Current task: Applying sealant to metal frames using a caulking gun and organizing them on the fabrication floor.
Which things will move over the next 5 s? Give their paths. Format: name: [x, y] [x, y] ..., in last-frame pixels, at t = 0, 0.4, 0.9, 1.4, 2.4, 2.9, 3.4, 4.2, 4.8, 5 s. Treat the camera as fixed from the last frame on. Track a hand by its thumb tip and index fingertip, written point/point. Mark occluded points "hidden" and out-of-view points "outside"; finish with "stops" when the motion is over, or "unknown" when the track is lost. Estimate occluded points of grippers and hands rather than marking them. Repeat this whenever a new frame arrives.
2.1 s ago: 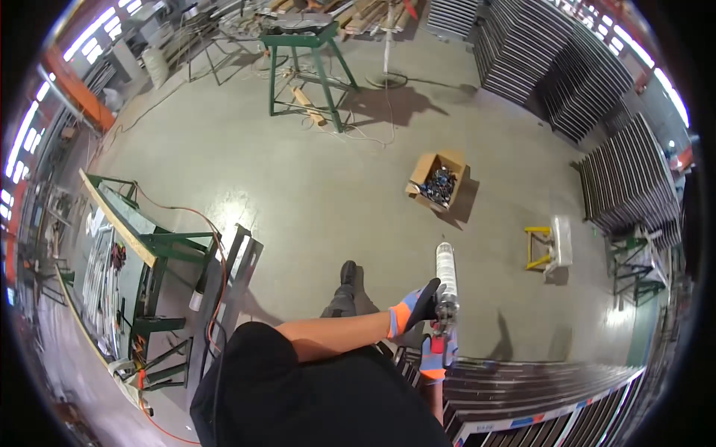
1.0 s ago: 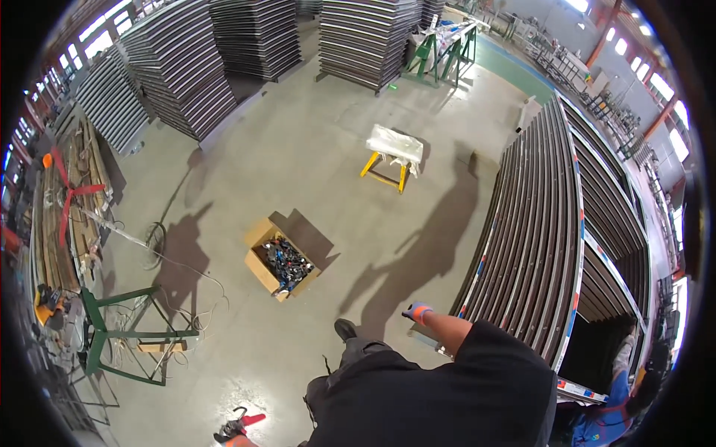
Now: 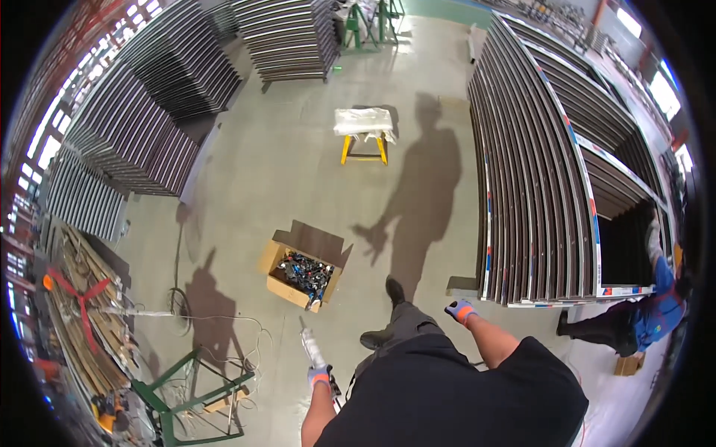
caulking gun with red handles and sealant tube: [317, 360] [319, 319] [355, 368] [438, 393] outside outside outside outside outside outside
left hand: [328, 367]/[321, 368] [333, 328]/[315, 328] [366, 364]/[360, 374] [436, 383]/[445, 382] outside outside outside outside outside outside
right hand: [445, 309]/[450, 312] [466, 298]/[466, 303] [419, 211]/[421, 214] [352, 257]/[355, 260] outside outside unknown

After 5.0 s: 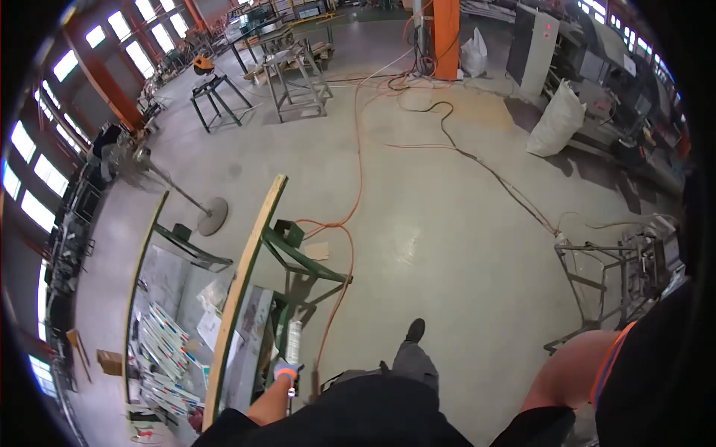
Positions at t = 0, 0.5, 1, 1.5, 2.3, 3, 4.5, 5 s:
caulking gun with red handles and sealant tube: [292, 351] [302, 282] [313, 216] [315, 181] [318, 94] [325, 50] [315, 56] [303, 49]
left hand: [300, 366]/[284, 362] [317, 254]/[316, 254] [323, 224]/[314, 228] [326, 181]/[317, 190] [323, 95]/[317, 99] [330, 50]/[324, 51] [320, 53]/[318, 56] [308, 47]/[306, 48]
right hand: [632, 356]/[659, 307] [518, 37]/[540, 19] [470, 25]/[480, 17] [430, 1]/outside [409, 125]/[414, 126] [389, 48]/[392, 50] [340, 35]/[341, 36] [337, 38]/[338, 39]

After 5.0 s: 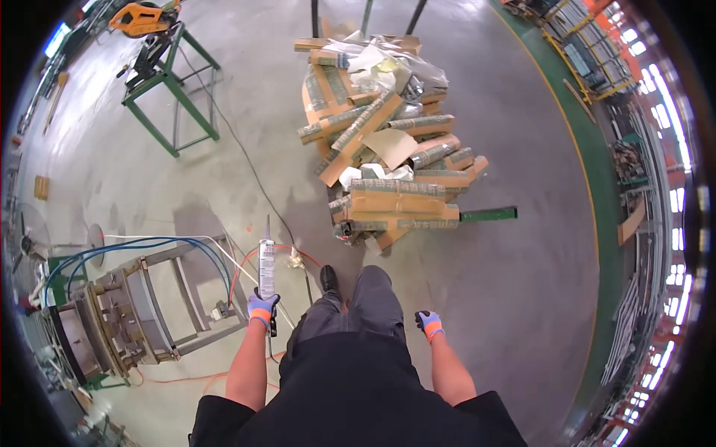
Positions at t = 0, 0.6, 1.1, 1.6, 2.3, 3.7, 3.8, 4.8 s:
caulking gun with red handles and sealant tube: [266, 282] [299, 353] [374, 395] [395, 378] [356, 274] [384, 244] stops
white scrap of wrapping sheet: [375, 173] [375, 173] [350, 186] [346, 186] [382, 137] [416, 210] [419, 209] [436, 172]
left hand: [278, 297]/[269, 293] [319, 361]/[309, 364] [405, 395]/[405, 403] [421, 375]/[413, 383] [380, 286]/[348, 288] [393, 269]/[371, 250] stops
right hand: [417, 313]/[415, 315] [409, 232]/[413, 232] [354, 181]/[353, 177] [350, 166]/[350, 166] [415, 121]/[410, 122] [393, 169]/[392, 171] [395, 169]/[393, 171] [436, 123]/[430, 123]

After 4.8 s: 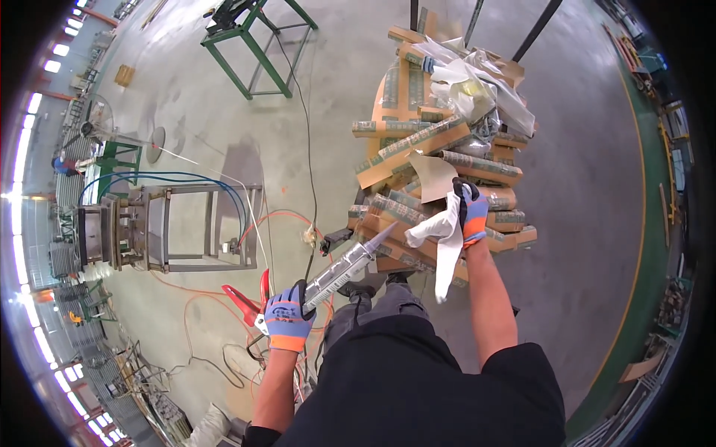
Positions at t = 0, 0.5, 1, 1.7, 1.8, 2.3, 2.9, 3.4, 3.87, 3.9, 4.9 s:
caulking gun with red handles and sealant tube: [320, 289] [329, 289] [341, 288] [347, 290] [345, 286] [347, 290] [336, 276] [333, 280] [325, 283] [323, 283] [283, 347]
white scrap of wrapping sheet: [444, 232] [421, 210] [406, 217] [394, 239] [395, 238] [395, 248] [414, 216] [398, 222] [411, 231] [414, 229] [402, 236]
left hand: [314, 308]/[302, 285] [321, 309]/[312, 284] [336, 310]/[325, 284] [343, 315]/[337, 290] [340, 307]/[332, 282] [346, 314]/[345, 291] [320, 292]/[313, 269] [320, 298]/[311, 277] [313, 295]/[306, 273] [313, 296]/[306, 274] [298, 356]/[283, 358]
right hand: [459, 184]/[456, 179] [434, 193]/[436, 179] [436, 191]/[417, 187] [430, 194]/[407, 190] [432, 193]/[409, 193] [441, 190]/[415, 194] [461, 182]/[445, 185] [416, 201]/[408, 195] [413, 199]/[407, 206] [423, 194]/[415, 200] [406, 216]/[409, 198]

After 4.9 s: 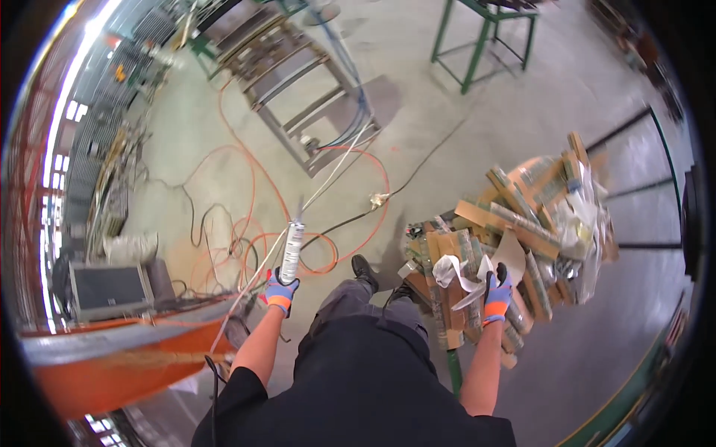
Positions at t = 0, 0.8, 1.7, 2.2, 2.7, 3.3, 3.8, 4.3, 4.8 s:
caulking gun with red handles and sealant tube: [290, 264] [262, 312] [207, 267] [206, 228] [157, 160] [167, 153] [151, 120] [149, 102] [159, 101]
white scrap of wrapping sheet: [462, 279] [422, 277] hidden hidden hidden hidden hidden hidden hidden
left hand: [295, 282]/[280, 271] [269, 318]/[267, 319] [214, 263]/[212, 268] [206, 227]/[208, 232] [161, 161]/[160, 165] [171, 144]/[171, 147] [153, 118]/[153, 122] [152, 99]/[152, 102] [162, 96]/[162, 100]
right hand: [489, 273]/[500, 263] [384, 234]/[392, 230] [182, 95]/[175, 110] [205, 106]/[210, 106] [214, 104]/[218, 107] [192, 68]/[194, 69] [186, 79]/[189, 80] [190, 65]/[193, 64] [185, 55]/[187, 53]

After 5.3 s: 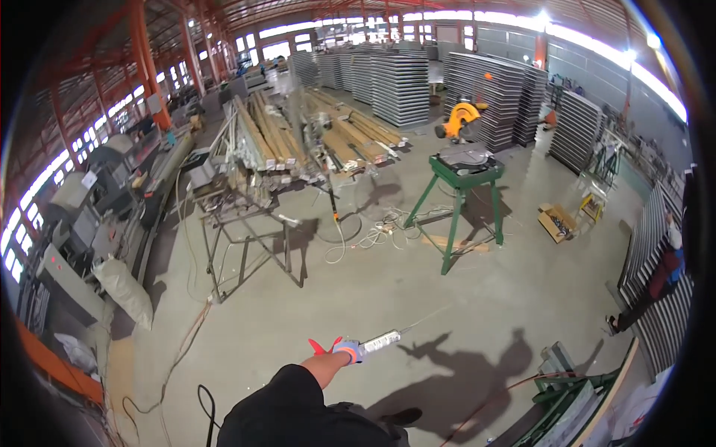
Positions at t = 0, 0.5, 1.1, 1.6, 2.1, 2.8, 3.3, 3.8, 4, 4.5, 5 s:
caulking gun with red handles and sealant tube: [369, 346] [389, 333] [445, 273] [466, 273] [481, 265] [508, 236] [561, 236] [586, 226] [589, 226] [583, 239] [583, 239]
left hand: [362, 357]/[357, 352] [382, 347]/[373, 345] [444, 282]/[435, 280] [465, 282]/[456, 279] [484, 274]/[474, 275] [508, 242]/[500, 238] [558, 241]/[557, 238] [584, 232]/[583, 226] [588, 232]/[585, 226] [582, 243]/[580, 239] [586, 246]/[581, 243]
right hand: outside [434, 442]/[439, 440] [471, 394]/[473, 394] [510, 373]/[511, 374] [545, 344]/[544, 346] [549, 330]/[544, 338] [579, 318]/[576, 321] [596, 285]/[594, 288] [596, 300]/[593, 304] [591, 328]/[588, 332] [617, 312]/[615, 314]

